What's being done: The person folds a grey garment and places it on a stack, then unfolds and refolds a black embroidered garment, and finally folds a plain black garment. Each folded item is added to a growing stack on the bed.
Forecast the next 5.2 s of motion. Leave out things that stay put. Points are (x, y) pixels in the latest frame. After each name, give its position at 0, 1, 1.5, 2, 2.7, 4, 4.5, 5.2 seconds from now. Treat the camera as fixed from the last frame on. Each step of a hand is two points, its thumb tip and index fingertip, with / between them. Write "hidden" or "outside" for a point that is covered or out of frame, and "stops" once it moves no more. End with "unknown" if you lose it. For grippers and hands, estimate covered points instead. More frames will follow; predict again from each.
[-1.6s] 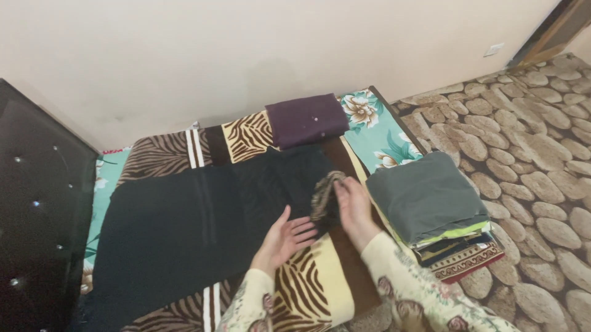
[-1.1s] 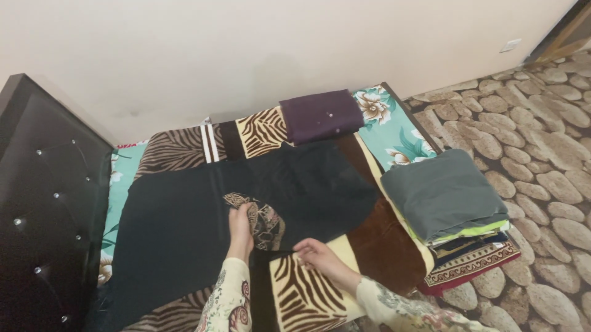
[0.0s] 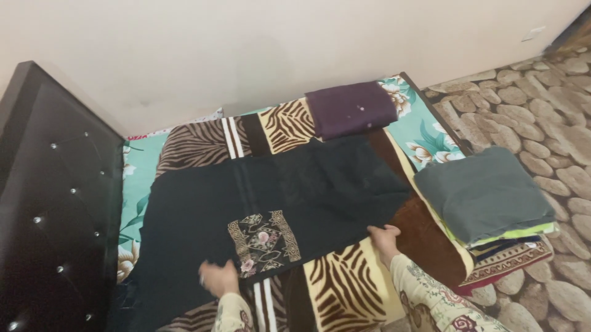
black embroidered garment: (259, 221) (269, 249) (282, 254) (275, 251) (273, 248) (283, 265) (322, 260) (328, 273)
left hand: (230, 262)/(207, 265) (144, 311)/(138, 317) (147, 307)/(125, 301) (187, 241)/(186, 218) (179, 235)/(178, 229) (174, 294)/(175, 285) (328, 208)/(332, 201) (401, 217)/(385, 204)
right hand: (371, 227)/(388, 227) (418, 232)/(422, 235) (417, 227)/(443, 226) (330, 183)/(317, 176) (373, 156)/(376, 159) (362, 190)/(359, 188) (440, 140)/(444, 127) (432, 225)/(417, 209)

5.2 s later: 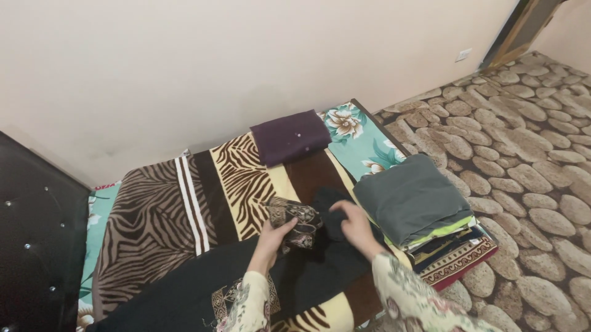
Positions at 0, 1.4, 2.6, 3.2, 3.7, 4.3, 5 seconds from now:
black embroidered garment: (245, 281) (250, 288) (234, 292) (233, 285) (241, 285) (250, 278) (238, 286)
left hand: (300, 219)/(293, 210) (219, 283)/(242, 275) (198, 269)/(191, 272) (169, 256)/(173, 248) (212, 181)/(206, 167) (225, 202)/(219, 188) (172, 289)/(176, 276)
right hand: (345, 225)/(330, 212) (354, 225)/(354, 224) (336, 225)/(337, 215) (310, 240)/(304, 235) (253, 243)/(260, 213) (300, 248)/(305, 254) (298, 285)/(287, 289)

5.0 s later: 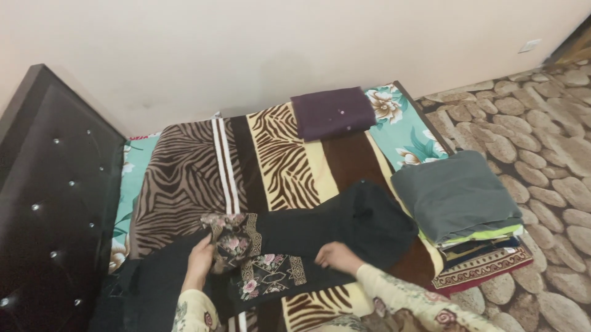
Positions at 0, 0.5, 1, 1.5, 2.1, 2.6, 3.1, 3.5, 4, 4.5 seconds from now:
black embroidered garment: (272, 251) (266, 253) (275, 248) (266, 254) (258, 252) (266, 251) (268, 250) (268, 245) (260, 245) (303, 239)
left hand: (213, 243)/(217, 232) (194, 270)/(189, 257) (169, 286)/(163, 267) (140, 274)/(142, 272) (108, 330)/(97, 319) (170, 273)/(158, 262) (149, 327)/(122, 322) (155, 297)/(140, 281) (130, 271)/(118, 280) (265, 256)/(254, 247)
right hand: (329, 260)/(318, 261) (364, 233)/(359, 230) (380, 239)/(394, 228) (364, 254)/(379, 245) (345, 258)/(360, 249) (371, 251)/(394, 257) (382, 251)/(400, 253) (375, 261)/(395, 263) (365, 266)/(386, 267) (380, 249)/(397, 246)

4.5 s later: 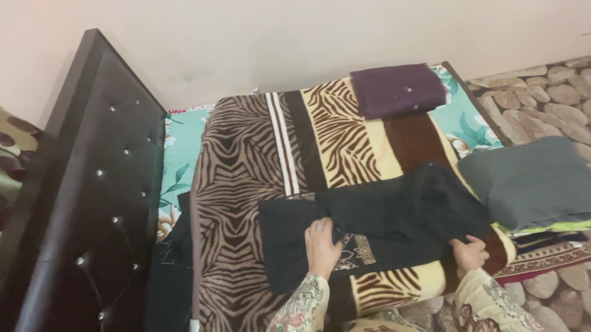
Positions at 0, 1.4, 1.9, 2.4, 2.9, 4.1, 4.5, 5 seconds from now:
black embroidered garment: (374, 226) (369, 231) (348, 237) (344, 235) (336, 233) (282, 239) (280, 240) (288, 241)
left hand: (342, 241)/(331, 231) (364, 210)/(359, 202) (336, 207)/(324, 214) (338, 218)/(333, 202) (362, 234)/(346, 214) (249, 239)/(249, 243) (250, 235)/(244, 233) (256, 250)/(253, 253)
right hand: (454, 241)/(471, 239) (431, 194)/(431, 187) (384, 234)/(380, 218) (361, 251)/(354, 242) (398, 232)/(412, 224) (249, 276)/(245, 256) (306, 240)/(309, 228) (312, 234)/(326, 230)

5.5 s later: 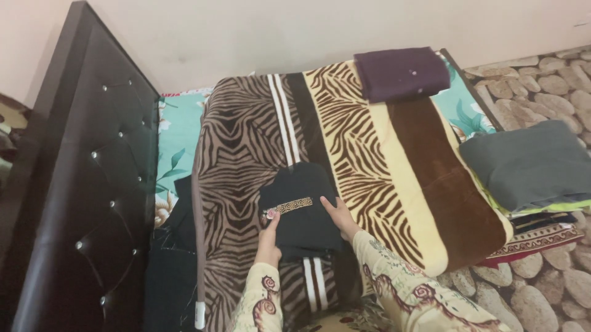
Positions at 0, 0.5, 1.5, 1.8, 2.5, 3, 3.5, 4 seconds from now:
black embroidered garment: (301, 212) (376, 176) outside (576, 153) (567, 150) (561, 157) (563, 154) (566, 153)
left hand: (282, 210)/(278, 223) (362, 161)/(354, 165) (563, 109)/(545, 102) (530, 132)/(498, 126) (525, 138)/(505, 140) (537, 166)/(496, 157) (518, 168)/(498, 162) (480, 136)/(476, 119)
right hand: (327, 197)/(331, 202) (403, 154)/(392, 161) outside (589, 166)/outside outside outside outside outside

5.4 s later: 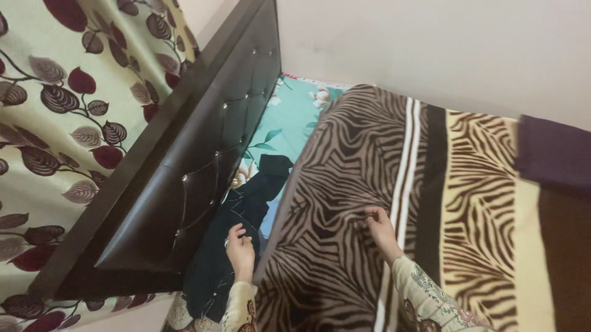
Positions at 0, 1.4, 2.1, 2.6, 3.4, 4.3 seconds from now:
plain black garment: (229, 235) (238, 212) (293, 152) (436, 221) (562, 245) (537, 305)
left hand: (244, 239)/(242, 226) (247, 198)/(252, 197) (268, 97)/(264, 78) (498, 142)/(495, 106) (573, 114)/(533, 104) (546, 176)/(510, 150)
right hand: (369, 219)/(366, 210) (350, 210)/(349, 206) (338, 138)/(337, 119) (526, 108)/(511, 87) outside (588, 249)/(575, 200)

